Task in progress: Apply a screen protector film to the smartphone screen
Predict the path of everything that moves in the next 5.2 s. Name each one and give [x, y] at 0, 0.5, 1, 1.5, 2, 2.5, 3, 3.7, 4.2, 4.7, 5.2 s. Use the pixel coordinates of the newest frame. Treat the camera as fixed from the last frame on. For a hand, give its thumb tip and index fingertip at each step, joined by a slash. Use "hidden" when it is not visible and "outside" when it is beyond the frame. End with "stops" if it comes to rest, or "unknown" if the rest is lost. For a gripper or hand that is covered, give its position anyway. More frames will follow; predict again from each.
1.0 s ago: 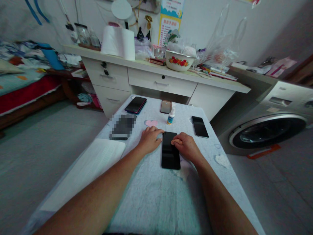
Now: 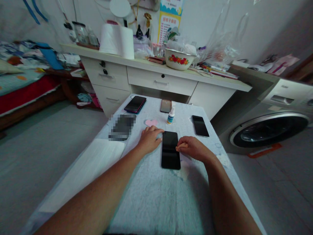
small orange cleaning cloth: [180, 147] [182, 153] [180, 143] [179, 137] [178, 134] [178, 132] [177, 130] [171, 129] [177, 130] [171, 130] [172, 130]
right hand: [180, 149]/[178, 150] [181, 156]/[179, 156] [180, 145]/[178, 144] [179, 137]/[178, 137] [179, 133]/[178, 134] [179, 133]/[177, 134] [178, 130]/[176, 131] [172, 129]/[170, 131] [178, 130]/[176, 132] [171, 129]/[169, 132] [172, 129]/[171, 131]

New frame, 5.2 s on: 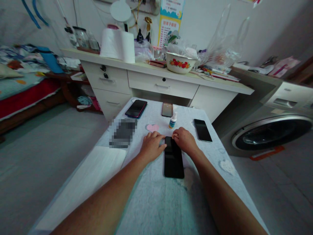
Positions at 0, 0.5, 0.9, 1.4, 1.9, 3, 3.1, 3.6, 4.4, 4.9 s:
small orange cleaning cloth: [174, 135] [168, 135] [168, 136] [169, 136] [173, 136] [176, 137] [178, 137] [182, 139] [181, 138] [173, 136]
right hand: [175, 135]/[173, 137] [168, 135]/[167, 138] [169, 135]/[168, 138] [169, 136]/[168, 138] [173, 136]/[171, 138] [177, 137]/[175, 138] [179, 137]/[176, 138] [182, 139]/[180, 140] [181, 137]/[179, 138] [173, 135]/[171, 137]

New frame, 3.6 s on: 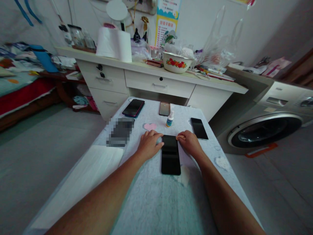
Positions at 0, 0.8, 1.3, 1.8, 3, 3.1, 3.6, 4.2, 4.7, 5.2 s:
small orange cleaning cloth: [179, 137] [178, 136] [170, 134] [165, 135] [165, 140] [164, 143] [164, 138] [165, 144] [166, 149] [166, 145]
right hand: [179, 137]/[177, 138] [178, 135]/[176, 136] [170, 133]/[168, 135] [165, 134]/[163, 137] [163, 141]/[163, 141] [163, 142]/[163, 144] [163, 139]/[163, 139] [164, 143]/[162, 145] [167, 148]/[164, 150] [166, 144]/[165, 146]

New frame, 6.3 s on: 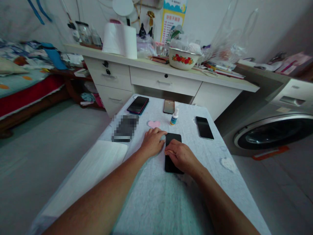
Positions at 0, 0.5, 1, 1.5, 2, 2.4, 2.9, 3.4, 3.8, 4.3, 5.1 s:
small orange cleaning cloth: [168, 152] [167, 152] [169, 149] [170, 149] [171, 152] [171, 150] [175, 143] [174, 142] [177, 147] [177, 150] [173, 143]
left hand: [164, 141]/[167, 134] [163, 141]/[167, 134] [164, 141]/[167, 134] [164, 141]/[167, 134] [164, 141]/[167, 134] [164, 141]/[167, 134] [167, 138]/[167, 137] [175, 143]/[174, 142] [175, 145]/[175, 145] [176, 145]/[175, 144] [172, 134]/[169, 137]
right hand: [168, 152]/[165, 155] [167, 151]/[163, 152] [169, 147]/[168, 149] [171, 148]/[170, 150] [171, 151]/[170, 152] [172, 149]/[171, 151] [177, 141]/[176, 143] [175, 144]/[175, 143] [179, 143]/[176, 137] [176, 144]/[173, 138] [172, 151]/[171, 150]

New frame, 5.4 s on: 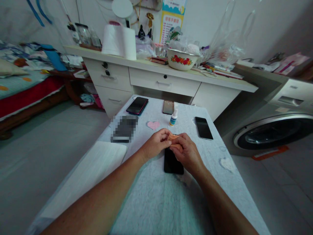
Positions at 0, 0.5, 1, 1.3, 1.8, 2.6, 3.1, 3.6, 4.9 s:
small orange cleaning cloth: [175, 142] [175, 142] [174, 147] [172, 149] [177, 147] [175, 144] [176, 144] [176, 146] [174, 142]
left hand: [174, 143]/[171, 137] [171, 142]/[170, 137] [175, 145]/[172, 140] [173, 143]/[170, 140] [175, 150]/[175, 138] [174, 146]/[173, 139] [175, 144]/[174, 139] [178, 144]/[174, 144] [168, 135]/[167, 137]
right hand: [173, 147]/[172, 146] [173, 144]/[175, 134] [175, 145]/[172, 135] [177, 144]/[171, 143] [180, 140]/[179, 138] [168, 147]/[174, 141] [174, 144]/[177, 141] [165, 156]/[178, 124] [176, 140]/[176, 144]

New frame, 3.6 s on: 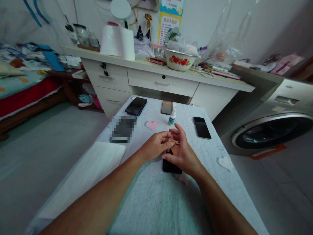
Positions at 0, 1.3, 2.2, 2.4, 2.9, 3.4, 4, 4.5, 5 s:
left hand: [176, 143]/[172, 143] [167, 135]/[165, 137] [165, 136]/[164, 136] stops
right hand: [163, 155]/[176, 124] [175, 140]/[175, 143] [172, 147]/[171, 149] [171, 151]/[172, 149] [172, 147]/[171, 150] [173, 148]/[171, 150] [174, 147]/[170, 148] [174, 146]/[170, 147] [173, 148]/[169, 150]

